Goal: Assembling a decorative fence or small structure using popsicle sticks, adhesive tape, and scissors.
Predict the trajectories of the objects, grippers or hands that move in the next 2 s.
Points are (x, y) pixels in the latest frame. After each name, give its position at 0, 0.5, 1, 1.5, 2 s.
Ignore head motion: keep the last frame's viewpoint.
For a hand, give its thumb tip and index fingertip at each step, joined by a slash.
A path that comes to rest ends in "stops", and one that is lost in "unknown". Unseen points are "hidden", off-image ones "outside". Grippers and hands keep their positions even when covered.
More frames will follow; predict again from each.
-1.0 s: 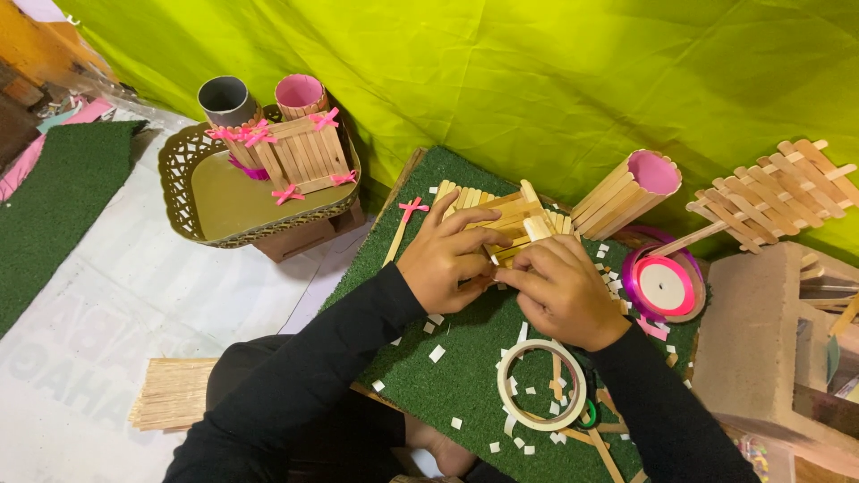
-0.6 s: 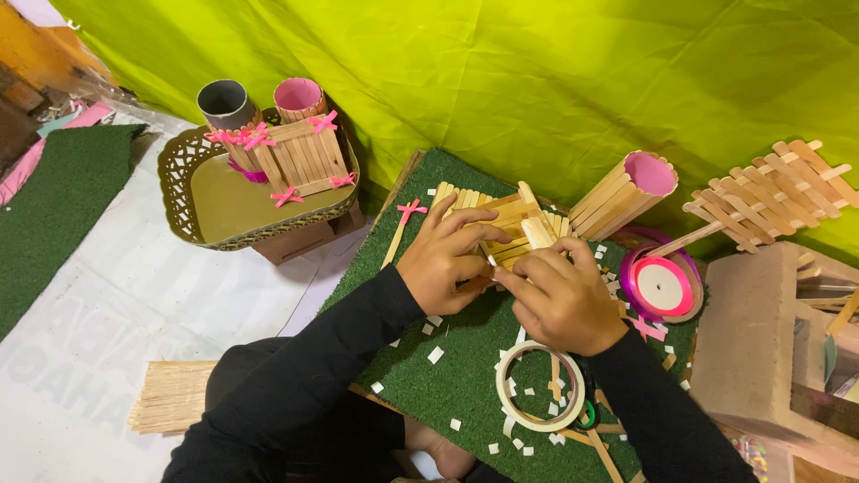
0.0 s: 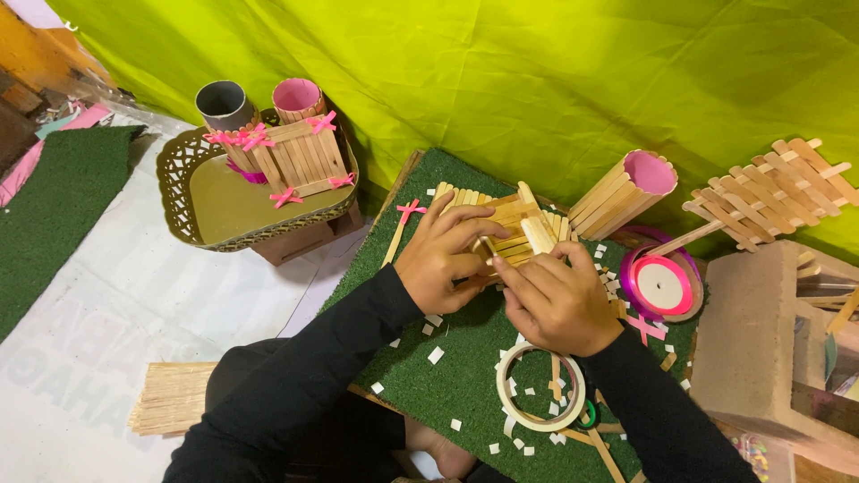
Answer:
left hand: (489, 277)/(485, 273) (491, 274)/(484, 272) (473, 254)/(488, 242) (485, 261)/(500, 246) (485, 264)/(488, 260)
right hand: (511, 284)/(491, 261) (503, 276)/(501, 270) (511, 283)/(510, 288) (504, 281)/(504, 279) (500, 279)/(502, 277)

